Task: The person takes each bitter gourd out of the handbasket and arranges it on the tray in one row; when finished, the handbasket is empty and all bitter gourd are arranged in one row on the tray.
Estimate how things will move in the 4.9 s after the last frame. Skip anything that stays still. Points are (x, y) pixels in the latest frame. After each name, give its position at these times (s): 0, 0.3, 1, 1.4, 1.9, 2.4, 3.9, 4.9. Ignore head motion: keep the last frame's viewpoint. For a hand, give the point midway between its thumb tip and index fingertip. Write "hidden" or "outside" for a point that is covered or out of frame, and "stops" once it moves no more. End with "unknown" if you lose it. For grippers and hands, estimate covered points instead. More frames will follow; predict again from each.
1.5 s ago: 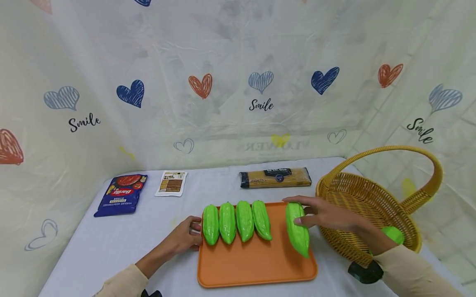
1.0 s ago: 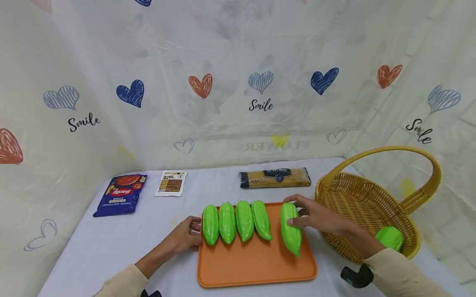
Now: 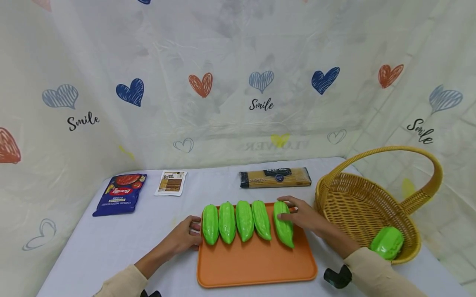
green bitter gourd: (283, 224) (280, 220) (276, 220) (276, 219) (276, 220) (274, 220) (279, 220) (279, 220)
right hand: (283, 208) (282, 204) (278, 205) (277, 204) (277, 205) (276, 205) (303, 211) (362, 206)

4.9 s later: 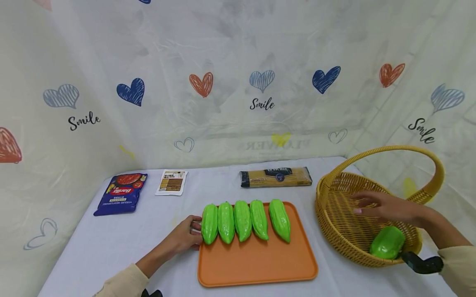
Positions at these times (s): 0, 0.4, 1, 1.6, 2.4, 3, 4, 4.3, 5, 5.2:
green bitter gourd: (388, 243) (388, 243) (388, 243) (388, 243) (388, 243) (388, 243) (375, 244) (376, 244) (365, 231) (367, 231)
right hand: (362, 205) (370, 205) (363, 207) (354, 204) (364, 206) (368, 219) (373, 240) (364, 240) (354, 221) (358, 229)

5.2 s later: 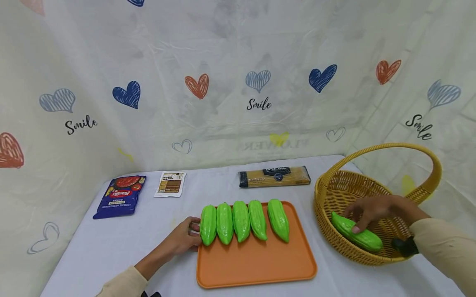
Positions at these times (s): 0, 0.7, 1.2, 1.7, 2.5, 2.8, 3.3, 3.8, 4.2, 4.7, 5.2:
green bitter gourd: (357, 232) (353, 226) (352, 214) (361, 204) (347, 211) (332, 219) (316, 219) (301, 223) (293, 222) (291, 223) (292, 216)
right hand: (357, 227) (353, 220) (356, 206) (363, 196) (349, 206) (343, 216) (322, 209) (307, 210) (299, 206) (292, 207) (293, 200)

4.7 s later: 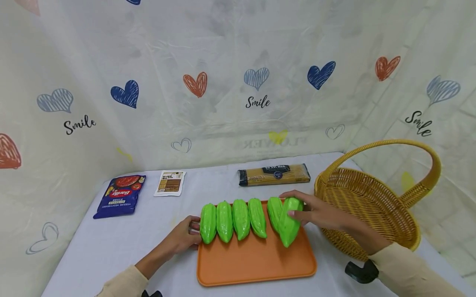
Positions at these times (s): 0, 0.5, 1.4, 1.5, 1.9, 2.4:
green bitter gourd: (291, 221) (292, 214) (292, 210) (290, 212) stops
right hand: (291, 205) (293, 198) (293, 194) (293, 195) (292, 198) (291, 202)

